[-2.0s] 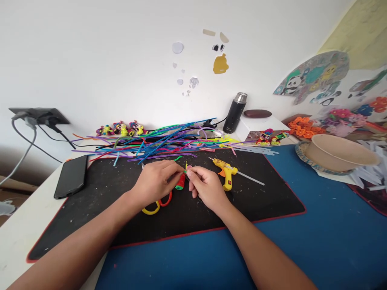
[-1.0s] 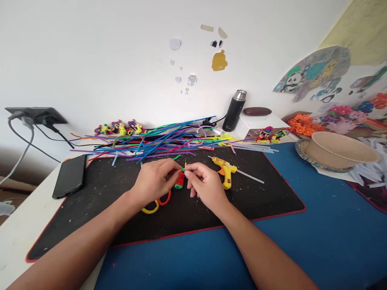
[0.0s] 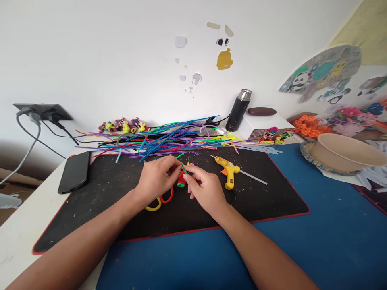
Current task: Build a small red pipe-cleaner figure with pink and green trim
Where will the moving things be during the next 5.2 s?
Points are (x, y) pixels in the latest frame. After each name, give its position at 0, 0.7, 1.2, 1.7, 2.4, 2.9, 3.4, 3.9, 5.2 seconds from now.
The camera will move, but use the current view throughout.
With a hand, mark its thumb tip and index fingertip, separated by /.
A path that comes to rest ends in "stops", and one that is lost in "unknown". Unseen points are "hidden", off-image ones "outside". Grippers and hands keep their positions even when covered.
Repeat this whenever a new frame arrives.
left hand: (179, 166)/(180, 168) (180, 157)/(179, 164) (183, 167)/(179, 171) (178, 169)/(179, 169) (179, 166)/(178, 170) (181, 173)/(177, 175) (184, 172)/(179, 176) (182, 169)/(180, 173) (181, 170)/(177, 172)

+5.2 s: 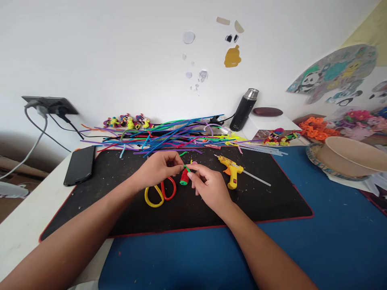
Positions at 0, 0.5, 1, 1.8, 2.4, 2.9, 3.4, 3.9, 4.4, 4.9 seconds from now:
long green pipe cleaner: (187, 168) (187, 169) (187, 169) (185, 172) (185, 173) (183, 179) (183, 179) (183, 177) (183, 179) (197, 174)
left hand: (185, 168)/(181, 170) (186, 167)/(182, 169) (184, 159)/(179, 165) (185, 171)/(181, 173) (184, 173)/(182, 176) (183, 177)/(181, 180) (184, 177)/(182, 180) (183, 176)/(181, 178) (181, 178)/(181, 180) (170, 146)/(165, 152)
right hand: (190, 174)/(184, 167) (189, 174)/(184, 167) (190, 173)/(185, 171) (189, 176)/(185, 174) (190, 175)/(185, 176) (188, 178)/(184, 182) (188, 179)/(185, 181) (187, 179)/(184, 179) (188, 179)/(184, 182) (197, 170)/(192, 171)

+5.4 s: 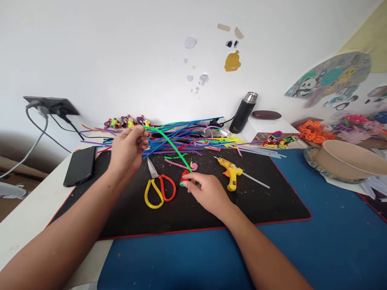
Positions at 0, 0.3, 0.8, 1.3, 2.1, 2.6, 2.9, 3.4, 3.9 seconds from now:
long green pipe cleaner: (172, 145) (175, 108) (228, 160) (236, 160) (219, 147) (206, 150) (208, 142) (205, 143) (208, 141)
left hand: (145, 129)/(142, 132) (159, 135)/(156, 139) (191, 165)/(184, 169) (194, 173)/(188, 175) (192, 176)/(187, 177) (190, 170)/(185, 172) (192, 171)/(187, 174) stops
right hand: (185, 181)/(182, 180) (183, 181)/(179, 179) (197, 164)/(195, 170) (191, 169)/(196, 180) (190, 170)/(195, 179) (193, 168)/(193, 175) (191, 170)/(192, 177) (188, 173)/(192, 179) (189, 173)/(191, 180)

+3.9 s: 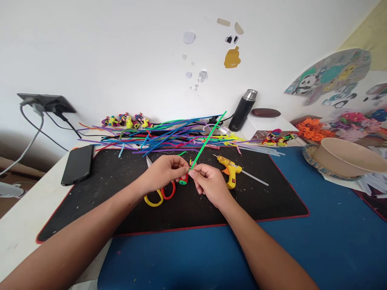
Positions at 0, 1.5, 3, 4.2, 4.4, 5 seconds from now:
long green pipe cleaner: (208, 139) (210, 141) (211, 140) (213, 146) (211, 142) (217, 169)
left hand: (193, 170)/(188, 172) (195, 176)/(193, 171) (191, 175)/(192, 173) (195, 168)/(189, 173) (188, 170)/(183, 172) (183, 178)/(181, 179)
right hand: (188, 171)/(190, 178) (196, 163)/(198, 171) (195, 163)/(198, 171) (198, 162)/(199, 169) (197, 165)/(195, 164) (191, 174)/(187, 173)

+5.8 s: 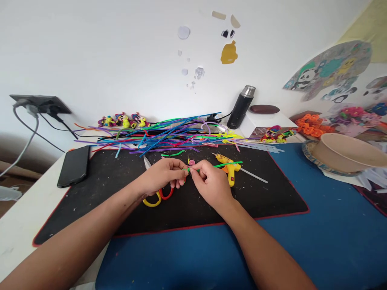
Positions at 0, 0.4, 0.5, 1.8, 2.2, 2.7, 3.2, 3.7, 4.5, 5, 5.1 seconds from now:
long green pipe cleaner: (219, 166) (220, 166) (220, 167) (234, 177) (233, 177) (231, 177) (182, 168) (204, 190) (201, 227) stops
left hand: (192, 175)/(186, 177) (192, 170)/(188, 172) (190, 167)/(186, 170) (187, 158)/(185, 167) (193, 172)/(187, 174) (190, 166)/(184, 169) (183, 154)/(176, 158) (175, 148)/(164, 156) (193, 172)/(186, 176) (192, 175)/(184, 178) (192, 177)/(184, 179)
right hand: (193, 170)/(193, 173) (194, 167)/(192, 169) (194, 167)/(190, 166) (191, 165)/(193, 171) (189, 168)/(190, 174) (190, 167)/(189, 172) (176, 184)/(173, 193) (176, 185)/(172, 190) (189, 166)/(192, 174) stops

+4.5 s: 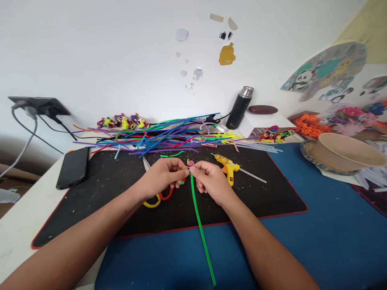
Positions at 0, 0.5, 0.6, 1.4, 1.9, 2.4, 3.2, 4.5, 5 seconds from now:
long green pipe cleaner: (200, 227) (201, 229) (202, 230) (199, 221) (200, 223) (202, 230) (203, 219) stops
left hand: (193, 173)/(185, 177) (191, 176)/(184, 179) (191, 177)/(184, 180) (185, 157)/(181, 168) (189, 172)/(184, 175) (185, 178)/(180, 179) (186, 158)/(179, 169) (186, 169)/(185, 169) (186, 171)/(182, 173)
right hand: (188, 167)/(192, 174) (188, 169)/(191, 177) (188, 169)/(191, 177) (188, 167)/(192, 173) (187, 170)/(189, 176) stops

